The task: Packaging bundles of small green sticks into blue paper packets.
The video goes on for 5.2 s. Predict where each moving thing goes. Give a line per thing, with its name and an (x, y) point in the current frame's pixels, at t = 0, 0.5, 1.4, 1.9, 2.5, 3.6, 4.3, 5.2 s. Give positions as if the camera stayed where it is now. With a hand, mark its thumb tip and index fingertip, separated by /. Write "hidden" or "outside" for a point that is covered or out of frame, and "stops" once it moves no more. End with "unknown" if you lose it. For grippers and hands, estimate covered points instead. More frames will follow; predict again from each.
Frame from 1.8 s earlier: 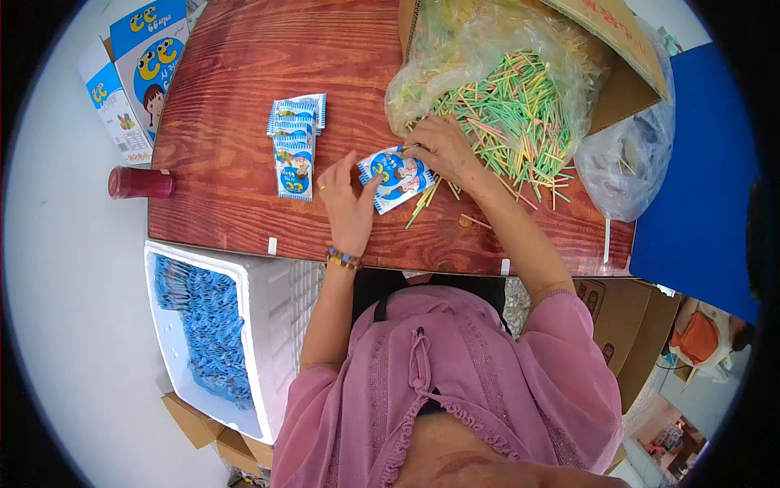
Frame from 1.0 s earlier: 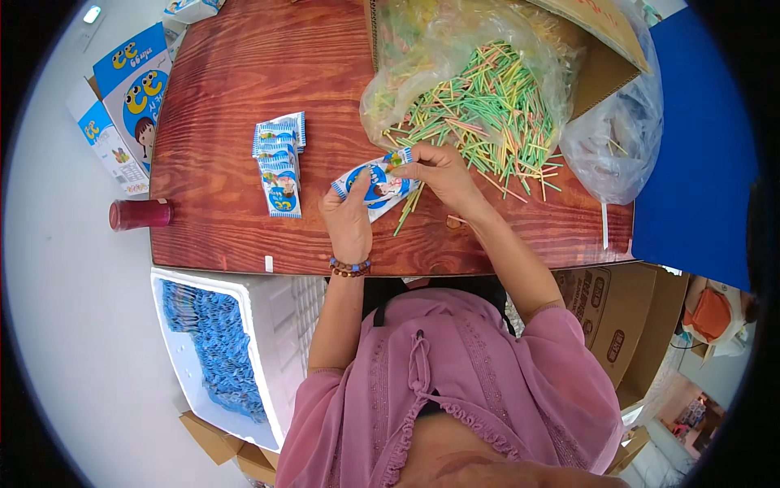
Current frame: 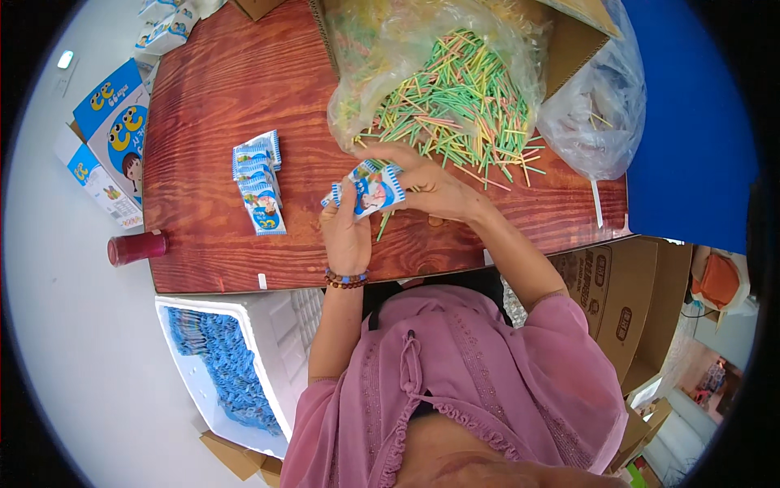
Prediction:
blue and white printed packet: (368, 190) (352, 193) (355, 194) (357, 194) (359, 195) (361, 179) (355, 184) (345, 165)
bundle of green, yellow and pink sticks: hidden hidden hidden hidden (475, 47) (430, 124) (402, 150) hidden
left hand: (346, 184)/(358, 175) (331, 193)/(346, 188) (334, 191)/(347, 189) (334, 192)/(346, 188) (336, 191)/(348, 186) (338, 173)/(358, 169) (337, 177)/(358, 169) (328, 165)/(348, 141)
right hand: (387, 215)/(371, 197) (436, 140)/(430, 133) (475, 77)/(467, 72) (479, 76)/(461, 68) (460, 59)/(455, 49) (436, 116)/(418, 105) (385, 154)/(372, 141) (360, 156)/(343, 128)

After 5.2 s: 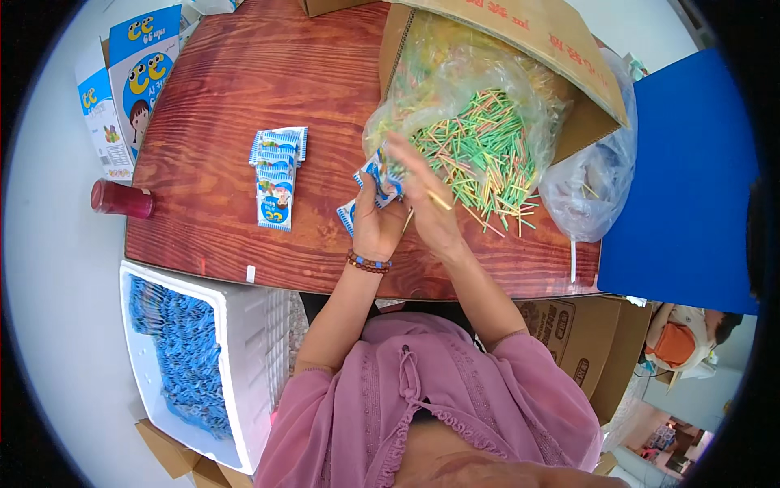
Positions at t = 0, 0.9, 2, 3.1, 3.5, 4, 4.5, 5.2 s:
blue and white printed packet: (381, 178) (319, 198) (277, 213) stops
blue and white printed packet: (350, 216) (350, 216) (380, 206) (388, 202) (401, 199) (406, 200) (395, 204) (391, 204)
left hand: (360, 173)/(383, 158) (312, 206)/(307, 192) (355, 205)/(345, 200) (349, 197)/(357, 192) (351, 188)/(366, 190) (356, 192)/(371, 194) (347, 198)/(360, 200) (344, 199)/(358, 202)
right hand: (413, 172)/(396, 144) (333, 180)/(338, 189) (390, 189)/(393, 174) (397, 192)/(398, 199) (402, 225)/(402, 203) (443, 196)/(436, 187) (507, 133)/(500, 127) (492, 136)/(486, 126)

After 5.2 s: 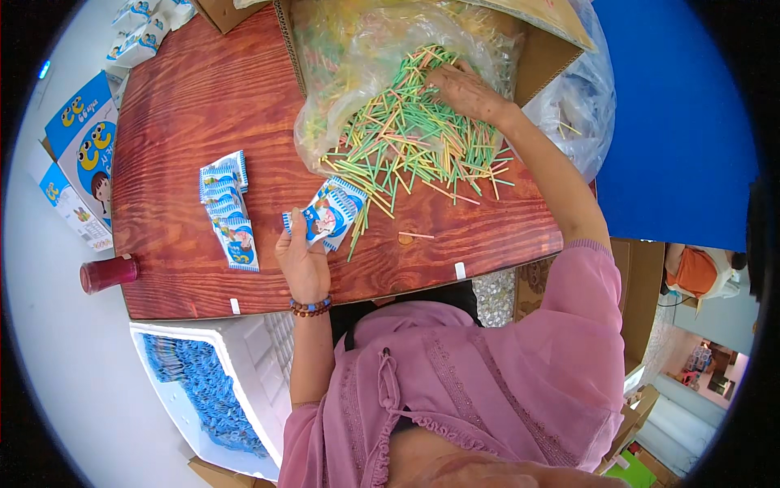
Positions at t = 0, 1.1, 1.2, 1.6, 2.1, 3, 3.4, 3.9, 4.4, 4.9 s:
blue and white printed packet: (319, 220) (322, 220) (325, 218) (324, 218) (338, 194) (318, 194) (289, 204) (249, 235) (239, 248) (239, 251)
blue and white printed packet: hidden hidden hidden hidden hidden hidden hidden (314, 232) (314, 232) (325, 211)
bundle of green, yellow and pink sticks: hidden (443, 74) (443, 86) (416, 117) (407, 138) hidden hidden hidden hidden hidden
left hand: (291, 216)/(307, 213) (299, 213)/(311, 208) (302, 211)/(313, 206) (300, 210)/(314, 206) (314, 190)/(331, 185) (297, 199)/(316, 177) (272, 211)/(291, 183) (245, 247)/(241, 233) (257, 266)/(235, 261) (323, 218)/(299, 205)
right hand: (441, 96)/(430, 87) (439, 74)/(431, 69) (437, 83)/(427, 82) (405, 123)/(405, 118) (420, 129)/(413, 118) (325, 194)/(313, 147) (305, 220)/(295, 182) (263, 217)/(263, 219) (297, 203)/(295, 188) (345, 180)/(342, 169)

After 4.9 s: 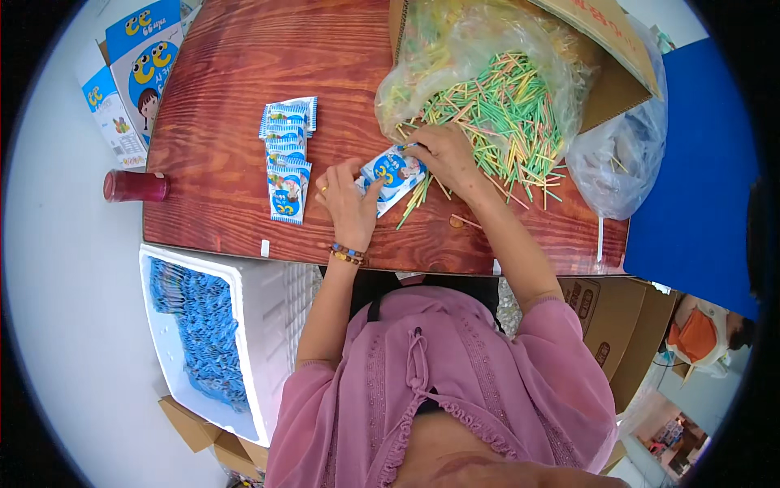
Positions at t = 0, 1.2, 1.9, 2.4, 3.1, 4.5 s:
blue and white printed packet: (389, 174) (384, 173) (411, 173) (390, 178) (389, 178) (414, 166)
bundle of green, yellow and pink sticks: hidden hidden hidden hidden (516, 103) (494, 137)
left hand: (380, 182)/(360, 163) (350, 162)/(366, 162) (370, 161)/(385, 165) (358, 165)/(372, 172) (359, 165)/(372, 171) (388, 151)/(408, 151)
right hand: (412, 152)/(411, 141) (418, 162)/(420, 158) (414, 199)/(405, 181) (502, 128)/(506, 112) (511, 114)/(515, 106) (498, 127)/(492, 119)

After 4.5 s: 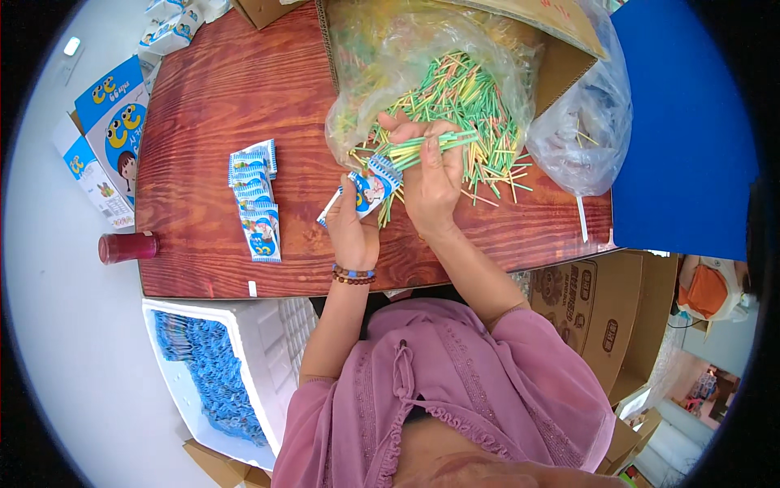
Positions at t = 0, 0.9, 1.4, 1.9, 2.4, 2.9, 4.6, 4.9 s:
blue and white printed packet: (364, 190) (359, 193) (357, 193) (339, 193) (262, 246) (258, 239) stops
blue and white printed packet: hidden hidden hidden hidden (350, 200) (340, 213) (353, 197) (353, 197)
bundle of green, yellow and pink sticks: (429, 146) (393, 166) hidden hidden hidden hidden hidden hidden
left hand: (343, 180)/(361, 176) (336, 182)/(357, 175) (335, 183)/(355, 174) (314, 192)/(332, 177) (259, 255)/(254, 245) (270, 257)/(254, 249) (340, 190)/(343, 187) (334, 191)/(341, 188)
right hand: (431, 136)/(424, 129) (394, 163)/(366, 145) (376, 162)/(364, 130) (346, 168)/(347, 113) (269, 229)/(267, 219) (347, 187)/(344, 166) (373, 184)/(377, 190) (380, 187)/(374, 184)

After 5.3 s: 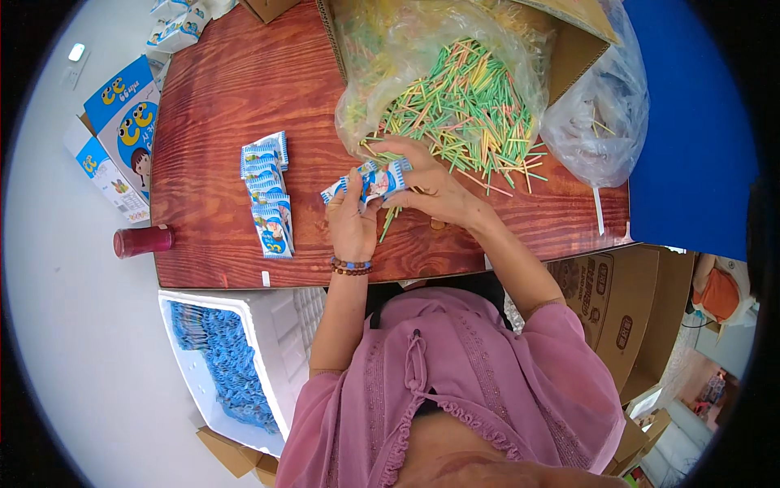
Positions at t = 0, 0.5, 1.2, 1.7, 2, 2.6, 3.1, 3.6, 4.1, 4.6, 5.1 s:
blue and white printed packet: (369, 184) (358, 185) (357, 186) (361, 184) (394, 172) (388, 171) (377, 171) (337, 188) (332, 190) (345, 182) (351, 188)
bundle of green, yellow and pink sticks: hidden hidden hidden (440, 83) (461, 106) (438, 134) hidden hidden hidden hidden hidden
small pinch of green sticks: hidden hidden hidden hidden hidden hidden hidden hidden hidden (419, 123) (390, 145)
left hand: (352, 174)/(363, 171) (339, 183)/(358, 179) (337, 185)/(352, 182) (350, 178)/(364, 176) (368, 169)/(378, 170) (360, 169)/(377, 166) (348, 173)/(366, 163) (310, 197)/(330, 185) (307, 198)/(325, 185) (323, 186)/(342, 178) (329, 183)/(349, 178)
right hand: (389, 207)/(378, 186) (428, 121)/(422, 117) (403, 88)/(403, 82) (443, 99)/(438, 93) (451, 108)/(440, 109) (424, 135)/(409, 131) (408, 162)/(393, 134) (438, 162)/(443, 162) (391, 150)/(395, 145) (420, 130)/(428, 135) (392, 143)/(398, 147)

